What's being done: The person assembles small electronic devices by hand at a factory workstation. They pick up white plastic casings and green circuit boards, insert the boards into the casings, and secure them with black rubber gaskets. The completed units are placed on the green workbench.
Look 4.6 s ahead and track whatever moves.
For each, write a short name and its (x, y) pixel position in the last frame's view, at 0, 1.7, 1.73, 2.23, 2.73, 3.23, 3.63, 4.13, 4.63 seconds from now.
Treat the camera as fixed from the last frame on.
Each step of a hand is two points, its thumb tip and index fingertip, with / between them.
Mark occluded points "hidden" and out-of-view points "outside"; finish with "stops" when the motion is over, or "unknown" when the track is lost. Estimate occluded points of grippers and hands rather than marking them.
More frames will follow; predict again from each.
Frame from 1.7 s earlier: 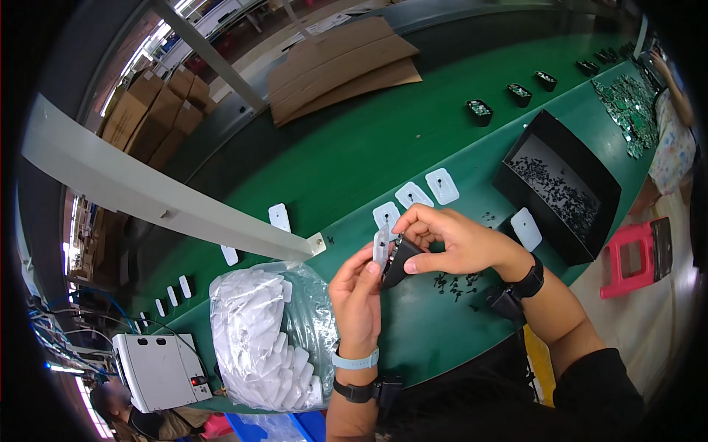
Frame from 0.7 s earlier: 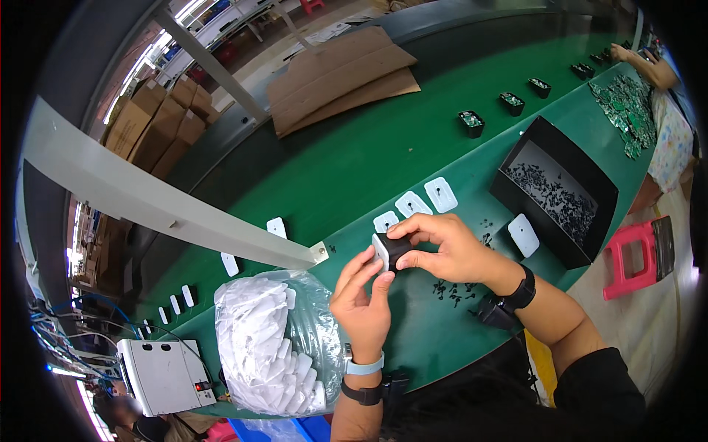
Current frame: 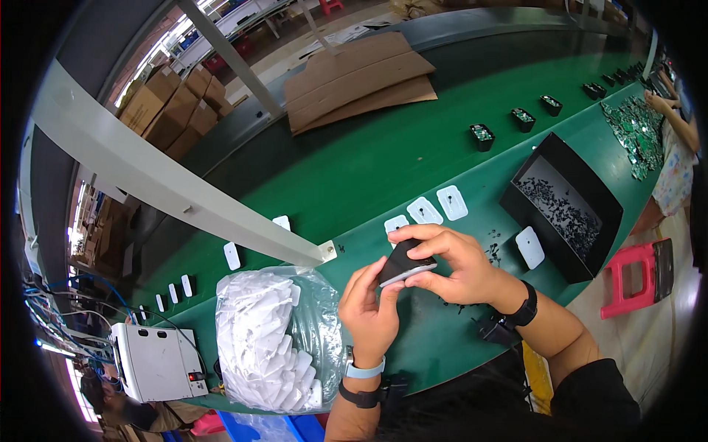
white plastic cover: (407, 275) (333, 211) stops
white plastic cover: (530, 248) (530, 248) (530, 248) (523, 242) (405, 245) (405, 236) (412, 240) (405, 237) (376, 253)
black casing with circuit board: (514, 249) hidden hidden hidden (390, 258) (353, 280) (367, 276) (361, 275) (379, 291)
left hand: (398, 280)/(383, 257) (371, 258)/(372, 257) (371, 258)/(372, 257) (383, 259)/(384, 259) (404, 263)/(386, 231) (331, 274)/(352, 245) (345, 275)/(355, 248) (336, 273)/(348, 250) (367, 258)/(382, 265)
right hand: (410, 282)/(413, 257) (444, 186)/(452, 162) (475, 194)/(487, 180) (518, 257)/(528, 245) (416, 265)/(416, 209) (419, 242)/(396, 196) (425, 248)/(395, 209) (415, 248)/(394, 209) (433, 267)/(426, 257)

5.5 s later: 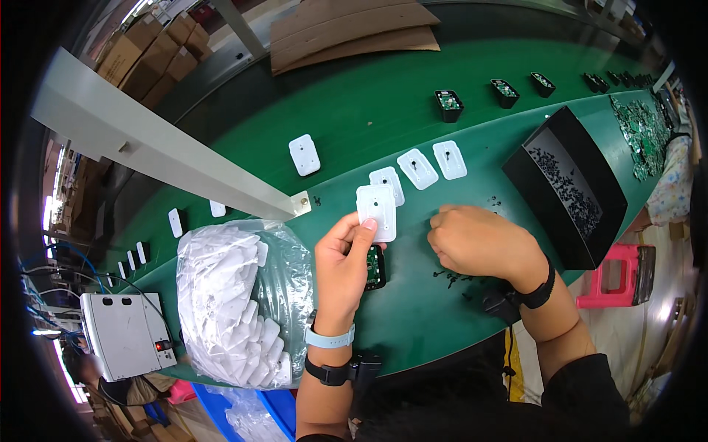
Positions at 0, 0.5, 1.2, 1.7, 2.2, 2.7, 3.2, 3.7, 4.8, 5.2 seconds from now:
white plastic cover: (376, 212) (397, 223) (399, 225) (387, 226) (403, 210) (396, 209) (382, 221) (386, 225) (327, 139) (315, 143)
black casing with circuit board: (374, 266) (381, 272) (375, 268) (358, 254) (374, 280) (362, 225) (360, 223) (362, 226) hidden hidden
small black pin: hidden (401, 224) (400, 222) (388, 226) (403, 203) (393, 203) hidden hidden hidden hidden
left hand: (371, 220)/(379, 215) (399, 239)/(400, 222) (395, 241)/(396, 227) (382, 232)/(380, 228) (363, 224)/(392, 228) (349, 226)/(341, 202) (372, 239)/(354, 214) (374, 234)/(363, 202) (369, 220)/(359, 204) (373, 220)/(365, 210)
right hand: (450, 251)/(454, 247) (414, 224)/(415, 217) (406, 224)/(396, 203) (393, 234)/(385, 213) (408, 220)/(390, 179) (399, 220)/(383, 179) (379, 255)/(370, 200) (378, 255)/(379, 204) (347, 132)/(344, 115) (342, 127)/(345, 120)

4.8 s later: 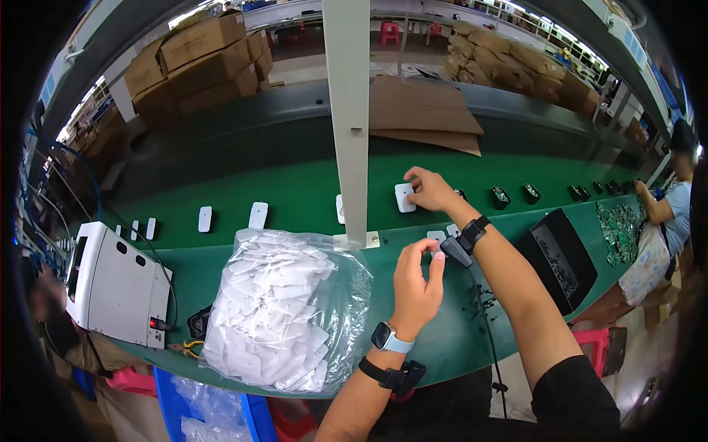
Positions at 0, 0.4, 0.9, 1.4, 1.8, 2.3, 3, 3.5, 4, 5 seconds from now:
white plastic cover: hidden hidden hidden hidden hidden hidden (353, 275) (435, 250) (441, 257) (436, 261)
small black pin: hidden hidden hidden hidden hidden hidden hidden (455, 248) (452, 253) (423, 247)
left hand: (441, 255)/(434, 244) (444, 255)/(439, 248) (431, 272)/(434, 266) (392, 330)/(390, 325) (329, 318)/(313, 297) (337, 312)/(312, 287) (348, 280)/(340, 266) (432, 258)/(429, 241) (434, 267)/(430, 251) (435, 263)/(433, 253)
right hand: (408, 199)/(408, 185) (413, 193)/(415, 189) (470, 267)/(468, 266) (466, 288)/(464, 285) (466, 289)/(466, 285) (464, 290)/(465, 287) (457, 277)/(457, 278) (460, 255)/(465, 251) (455, 255)/(464, 251) (445, 258)/(443, 250)

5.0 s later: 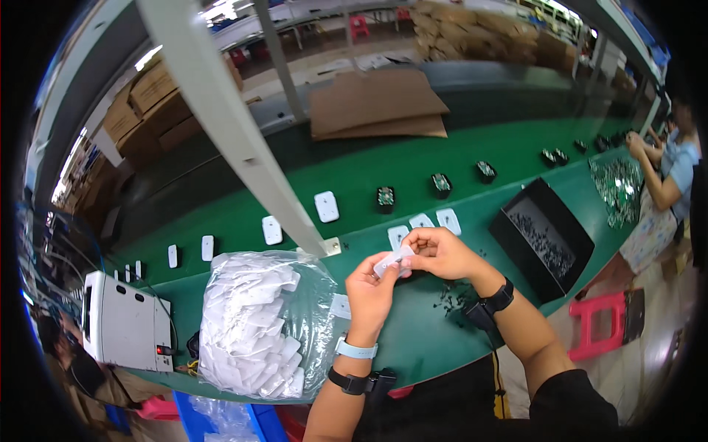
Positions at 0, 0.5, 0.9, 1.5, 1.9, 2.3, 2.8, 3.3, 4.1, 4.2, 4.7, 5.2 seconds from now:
white plastic cover: (393, 262) (367, 252) (369, 254) (374, 251) (392, 255) (401, 255) (400, 258) (401, 261) (400, 264) (399, 265) (394, 261) (386, 239)
black casing with circuit board: (385, 199) (398, 211) (411, 223) (403, 263) (409, 262) (410, 262) (410, 264) (410, 267) (409, 268) (408, 270) (402, 262) hidden
small black pin: (377, 249) (368, 247) (368, 249) (371, 248) (392, 252) hidden hidden hidden hidden hidden hidden hidden
left hand: (393, 263)/(391, 253) (363, 253)/(366, 247) (369, 255)/(374, 247) (362, 258)/(371, 240) (388, 268)/(385, 246) (395, 277)/(394, 257) (397, 280)/(394, 263) (400, 286)/(395, 264) (402, 288)/(394, 263) (400, 289)/(393, 264) (392, 281)/(385, 260) (398, 271)/(369, 248)
right hand: (401, 257)/(399, 249) (374, 205)/(388, 181) (418, 228)/(409, 209) (410, 269)/(398, 236) (408, 266)/(410, 239) (409, 268)/(409, 240) (410, 279)/(407, 246) (412, 281)/(410, 249) (410, 283)/(410, 250) (410, 284)/(409, 251) (403, 277)/(400, 244) (385, 241)/(381, 217)

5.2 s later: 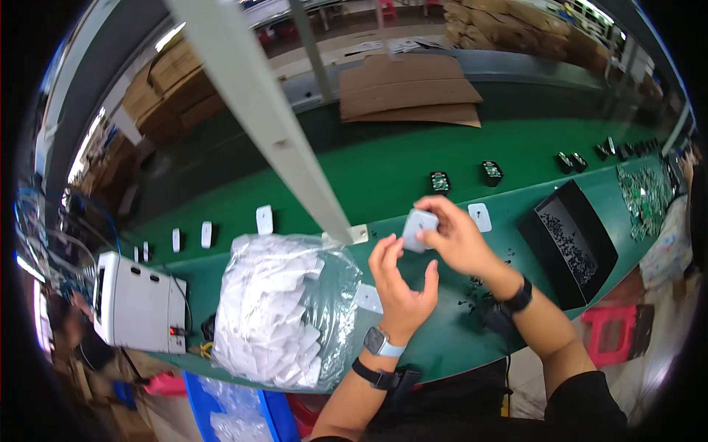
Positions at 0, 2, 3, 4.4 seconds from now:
white plastic cover: (418, 230) (343, 200) stops
white plastic cover: (370, 298) (383, 281) (423, 265) (388, 245)
black casing with circuit board: (439, 182) (439, 182) (439, 182) (412, 194)
left hand: (428, 264)/(401, 239) (382, 293)/(366, 282) (412, 273)/(409, 252) (384, 249)/(389, 234)
right hand: (416, 232)/(413, 206) (463, 264)/(467, 263) (438, 276)/(443, 270) (410, 204)/(414, 193)

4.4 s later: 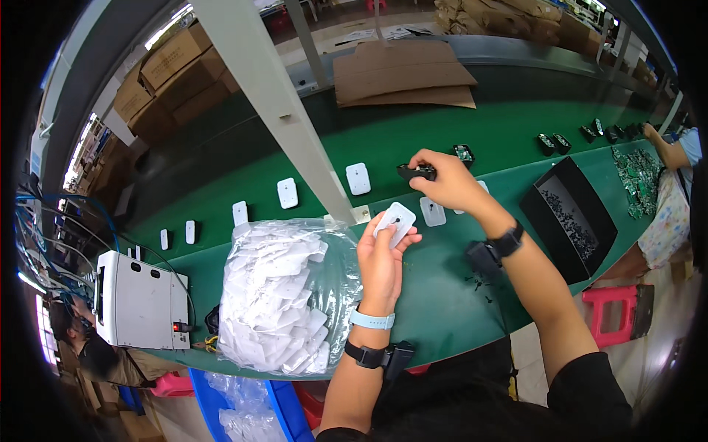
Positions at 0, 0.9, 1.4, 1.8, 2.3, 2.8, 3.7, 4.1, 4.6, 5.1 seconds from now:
white plastic cover: (395, 223) (408, 223) (429, 222) (426, 226) (434, 228) (448, 244) (394, 174) stops
black casing with circuit board: (417, 172) (437, 229) (439, 227) (436, 229) (440, 212) (445, 231) hidden hidden hidden hidden
left hand: (392, 226)/(395, 211) (399, 230)/(400, 212) (423, 241)/(422, 220) (424, 248)/(418, 223) (429, 247)/(416, 220) (432, 245)/(425, 226) (438, 242)/(438, 235) (416, 239)/(410, 230) (369, 238)/(345, 241) (356, 249)/(339, 248)
right hand: (416, 182)/(419, 172) (440, 238)/(439, 211) (441, 232)/(439, 210) (440, 239)/(435, 215) (430, 241)/(437, 209) (442, 252)/(450, 218) (400, 163)/(402, 139) (471, 205)/(474, 202) (469, 224)/(470, 220) (472, 273)/(470, 271)

